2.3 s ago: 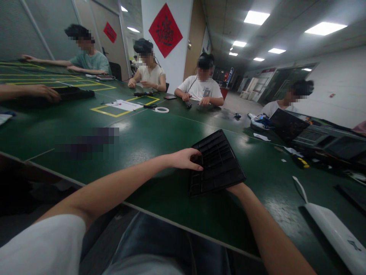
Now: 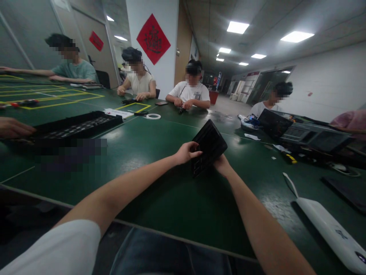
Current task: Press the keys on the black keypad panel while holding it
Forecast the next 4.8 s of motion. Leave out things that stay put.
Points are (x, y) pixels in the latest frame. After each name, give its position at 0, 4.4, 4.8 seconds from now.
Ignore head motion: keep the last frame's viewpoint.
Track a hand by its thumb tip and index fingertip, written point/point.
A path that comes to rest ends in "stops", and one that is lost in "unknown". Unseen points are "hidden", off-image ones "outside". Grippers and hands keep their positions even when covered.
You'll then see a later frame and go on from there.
black keypad panel: (208, 148) (211, 147) (143, 132)
left hand: (202, 153)/(200, 147) (202, 152)/(196, 148) (154, 134)/(144, 136)
right hand: (205, 156)/(203, 150) (209, 157)/(208, 148) (245, 159)/(248, 155)

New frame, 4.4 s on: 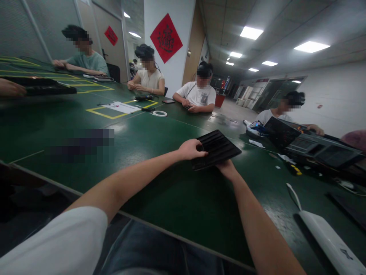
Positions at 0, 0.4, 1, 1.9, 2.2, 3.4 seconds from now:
black keypad panel: (215, 150) (149, 128) (200, 142) (212, 156) stops
small black plastic part: hidden (252, 164) (218, 156) hidden hidden hidden
left hand: (206, 153)/(200, 149) (160, 131)/(150, 131) (195, 147)/(188, 143) (193, 143)/(194, 142) (197, 144)/(196, 147) (202, 154)/(200, 156)
right hand: (212, 159)/(211, 150) (248, 165)/(252, 162) (216, 160)/(216, 152) (210, 156)/(209, 146) (209, 154)/(203, 147) (210, 156)/(209, 148)

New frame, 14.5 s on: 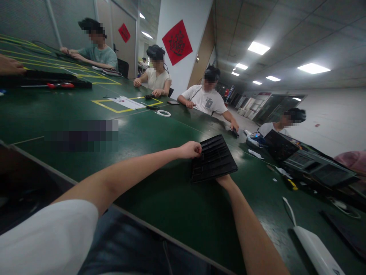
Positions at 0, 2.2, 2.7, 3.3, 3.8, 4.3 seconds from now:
black keypad panel: (213, 160) (214, 159) (168, 123) (178, 137) (212, 159) (210, 161)
small black plastic part: hidden hidden (250, 173) (223, 165) hidden hidden
left hand: (199, 157)/(201, 155) (206, 163)/(203, 157) (170, 126)/(161, 126) (177, 139)/(170, 138) (203, 161)/(201, 155) (191, 149)/(193, 147)
right hand: (209, 159)/(205, 152) (207, 165)/(205, 157) (250, 175)/(253, 173) (223, 168)/(224, 161) (208, 161)/(207, 154) (209, 161)/(207, 150)

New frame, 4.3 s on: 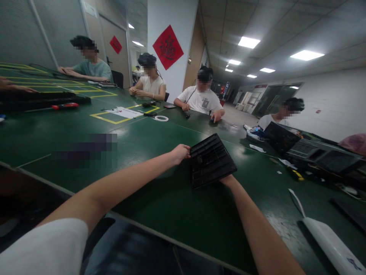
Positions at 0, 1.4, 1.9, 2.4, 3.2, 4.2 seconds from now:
black keypad panel: (212, 161) hidden (213, 161) (213, 161) (213, 161) (154, 136)
left hand: (191, 151)/(193, 149) (201, 159)/(200, 159) (199, 159)/(197, 162) (198, 160)/(201, 160) (202, 157)/(199, 154) (159, 136)/(151, 135)

